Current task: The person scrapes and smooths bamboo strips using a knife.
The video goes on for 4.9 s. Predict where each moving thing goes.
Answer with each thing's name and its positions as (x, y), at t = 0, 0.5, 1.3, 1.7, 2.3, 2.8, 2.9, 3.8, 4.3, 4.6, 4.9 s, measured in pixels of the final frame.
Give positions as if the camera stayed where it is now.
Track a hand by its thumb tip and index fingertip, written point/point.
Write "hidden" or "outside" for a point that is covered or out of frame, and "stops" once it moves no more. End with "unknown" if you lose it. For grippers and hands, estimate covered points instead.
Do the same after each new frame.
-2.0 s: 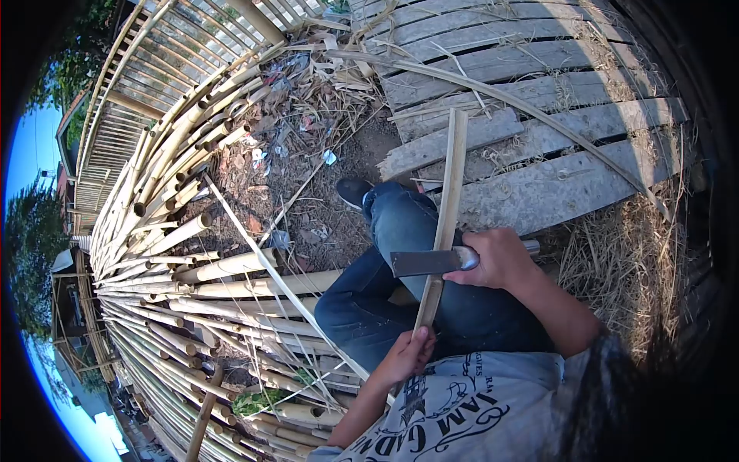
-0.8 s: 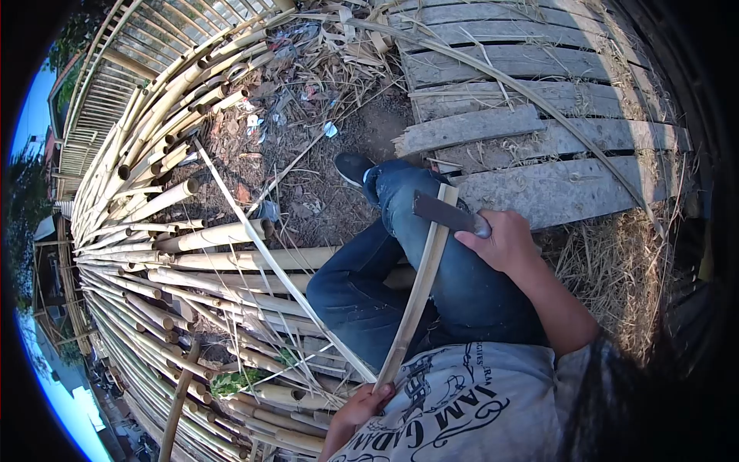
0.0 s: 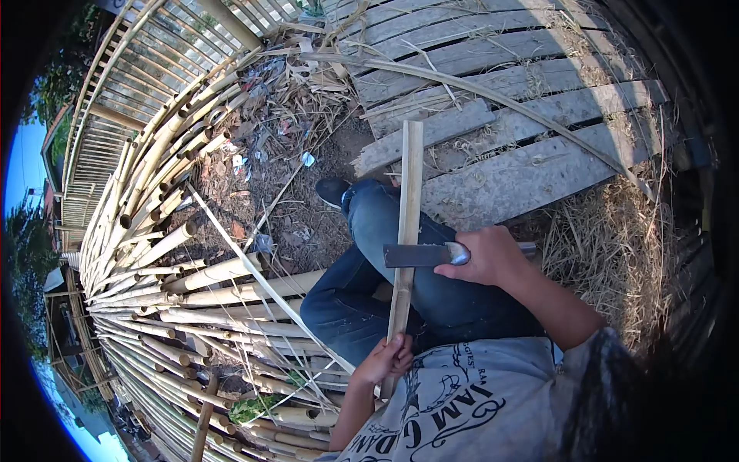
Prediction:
short flat bamboo strip: (405, 263) (398, 280) (390, 327) (411, 275) (398, 286) (389, 333) (392, 350) (433, 278) (420, 322) (418, 345) (405, 386)
broad-bladed metal knife: (445, 254) (435, 246) (432, 241) (439, 266) (432, 246) (430, 243) (435, 220) (457, 261) (446, 266) (447, 265) (454, 235)
left hand: (396, 332)/(398, 357) (392, 355)/(391, 375) (383, 396)/(396, 403) (395, 340)/(397, 366) (384, 361)/(389, 380) (377, 401)/(379, 416) (385, 411)/(385, 423) (419, 335)/(412, 355) (403, 392)/(404, 396) (399, 419)/(399, 423) (387, 442)/(391, 446)
right hand: (439, 276)/(470, 255) (428, 266)/(462, 248) (424, 261)/(454, 243) (441, 286)/(465, 252) (422, 266)/(455, 248) (421, 263)/(452, 243) (424, 248)/(454, 235) (449, 280)/(475, 264) (436, 286)/(464, 267) (435, 289)/(465, 271) (447, 247)/(472, 247)

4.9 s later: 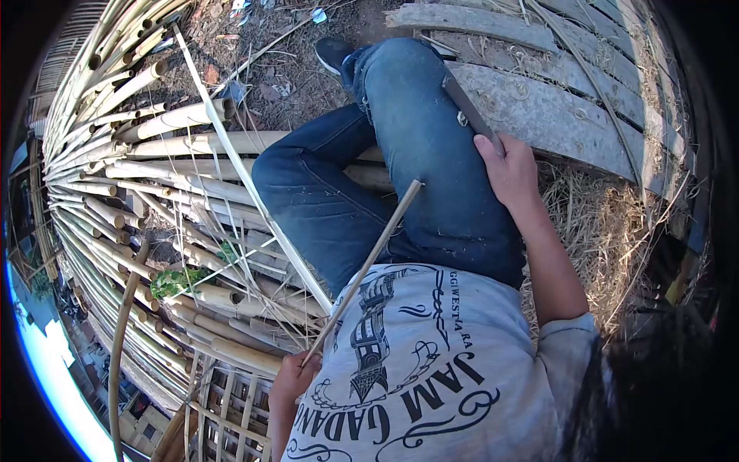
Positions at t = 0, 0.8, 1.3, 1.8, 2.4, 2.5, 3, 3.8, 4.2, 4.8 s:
short flat bamboo strip: (351, 291) (422, 184) (395, 220) (318, 243) (411, 178) (406, 181) (414, 176) (381, 227) (373, 227) (418, 181)
broad-bladed metal knife: (483, 129) (471, 158) (473, 141) (488, 132) (481, 165) (477, 161) (465, 163) (459, 169) (493, 147) (479, 171)
left hand: (317, 356)/(318, 362) (368, 245)/(357, 279) (336, 292)/(331, 319) (296, 343)/(319, 366) (379, 264)/(369, 268) (388, 257)/(362, 252) (376, 267)/(372, 246) (342, 319)/(337, 294) (345, 317)/(332, 298) (373, 256)/(365, 261)
right hand: (474, 136)/(493, 154) (457, 178)/(489, 170) (454, 154)/(481, 160) (476, 146)/(490, 153) (470, 181)/(493, 167) (463, 182)/(493, 170) (448, 182)/(487, 170) (437, 182)/(480, 169) (476, 159)/(497, 166) (462, 192)/(493, 177)

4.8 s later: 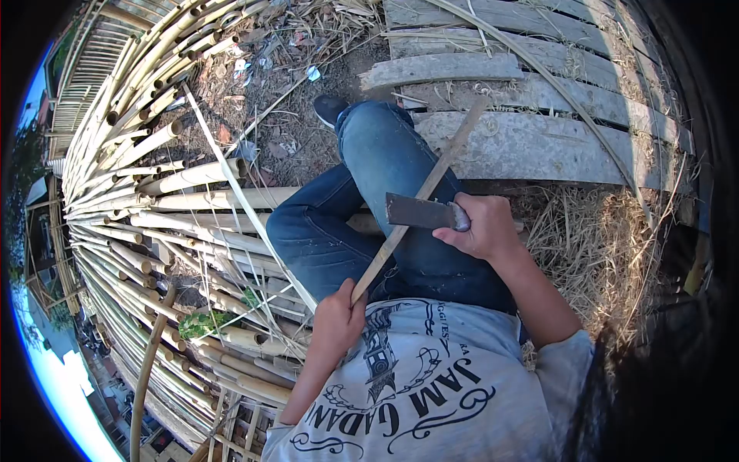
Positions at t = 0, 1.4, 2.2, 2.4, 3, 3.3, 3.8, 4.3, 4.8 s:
short flat bamboo strip: (402, 229) (361, 239) (409, 241) (409, 241) (409, 241) (418, 226) (383, 216) (404, 238) (390, 269)
broad-bladed metal knife: (447, 215) (473, 194) (463, 182) (464, 185) (462, 186) (457, 185) (453, 220) (433, 221) (430, 213)
left hand: (366, 296)/(360, 301) (328, 323)/(323, 330) outside outside outside (392, 279)/(389, 268) (371, 272)/(369, 281) (387, 283)/(386, 288) (362, 327)/(363, 326)
right hand: (430, 236)/(464, 217) (449, 217)/(477, 211) (439, 190)/(453, 188) (442, 191)/(453, 188) (440, 191)/(452, 185) (439, 195)/(456, 182) (431, 243)/(461, 225) (413, 242)/(455, 223) (406, 230)/(449, 216)

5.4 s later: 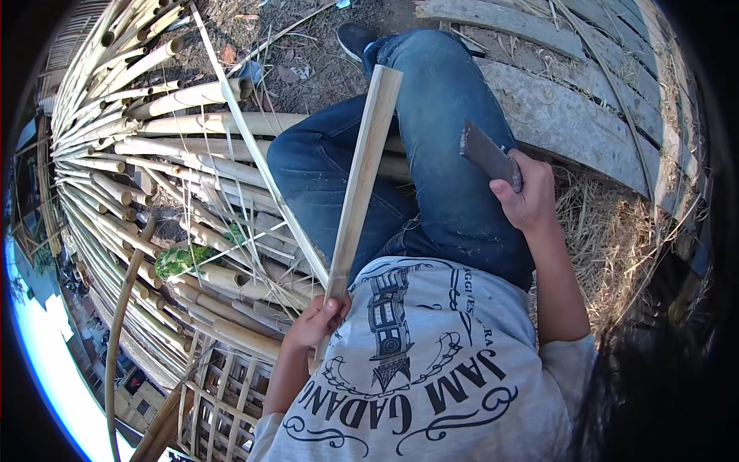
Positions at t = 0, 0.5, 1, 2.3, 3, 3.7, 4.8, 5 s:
short flat bamboo strip: (352, 215) (458, 175) (442, 191) (414, 217) (417, 174) (475, 143) (444, 156) (448, 155)
broad-bladed metal knife: (503, 167) (494, 173) (495, 165) (493, 155) (513, 164) (503, 157) (592, 131) (595, 137)
left hand: (334, 299)/(344, 313) (409, 223)/(395, 257) (388, 244)/(375, 273) (358, 279)/(374, 281) (358, 237)/(371, 271) (430, 187)/(422, 229) (392, 206)/(382, 209) (387, 198)/(381, 202)
right hand: (479, 185)/(507, 177) (473, 193)/(509, 181) (470, 176)/(506, 172) (465, 166)/(501, 167) (494, 181)/(513, 175) (488, 174)/(515, 175) (568, 136)/(559, 141) (565, 152)/(559, 138)

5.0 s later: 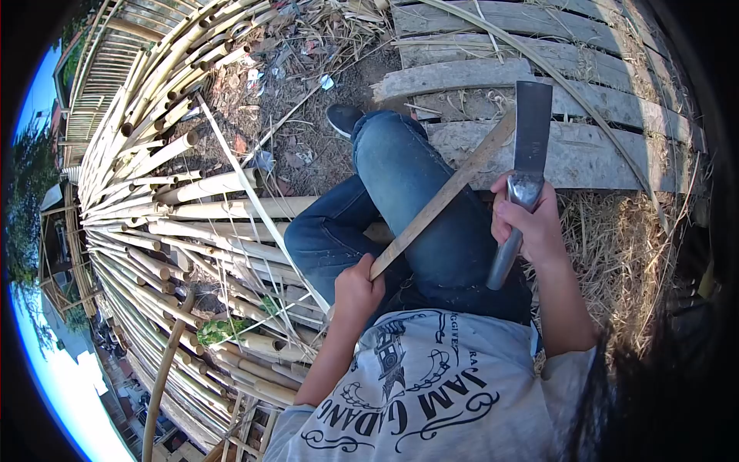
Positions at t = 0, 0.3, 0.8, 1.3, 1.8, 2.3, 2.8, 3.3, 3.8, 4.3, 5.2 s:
short flat bamboo strip: (420, 222) (425, 223) (435, 216) (436, 214) (434, 215) (430, 217) (428, 217) (427, 216) (425, 218) (427, 218) (429, 214)
broad-bladed metal knife: (528, 176) (489, 209) (519, 175) (534, 160) (519, 169) (504, 181) (500, 183) (496, 189) (486, 202) (472, 213) (521, 160)
right hand: (496, 203)/(493, 189) (460, 279)/(467, 270) (518, 220)/(528, 221) (523, 219)/(533, 222) (516, 220)/(522, 217) (505, 218)/(513, 220) (507, 217)/(518, 221) (507, 219)/(516, 217) (507, 215)/(514, 214) (498, 220)/(507, 214) (523, 200)/(532, 206)

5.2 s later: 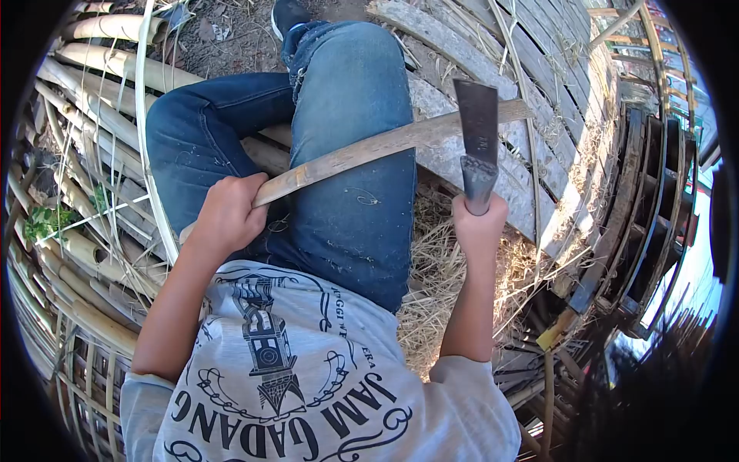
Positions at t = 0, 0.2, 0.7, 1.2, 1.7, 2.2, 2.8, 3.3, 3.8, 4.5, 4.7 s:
short flat bamboo strip: (352, 155) (349, 154) (344, 155) (342, 155) (338, 155) (336, 155) (332, 156) (360, 145) stops
broad-bladed metal knife: (479, 159) (501, 153) (463, 158) (443, 165) (445, 163) (441, 165) (455, 152) (470, 138) (481, 130) (442, 145) (425, 151)
left hand: (259, 203)/(256, 198) (257, 204)/(258, 198) (250, 202)/(251, 199) (253, 203)/(252, 202) (252, 205)/(253, 202) (251, 202)/(250, 202) (251, 203)/(253, 201) (285, 199)/(280, 206) (291, 196)/(288, 200) stops
right hand: (459, 195)/(464, 205) (472, 187)/(475, 201) (446, 191)/(451, 203) (433, 198)/(442, 200) (434, 194)/(442, 204) (427, 192)/(433, 199) (418, 191)/(426, 193) (431, 188)/(437, 196) (439, 186)/(448, 198) (421, 198)/(428, 198) (419, 200)/(429, 201)

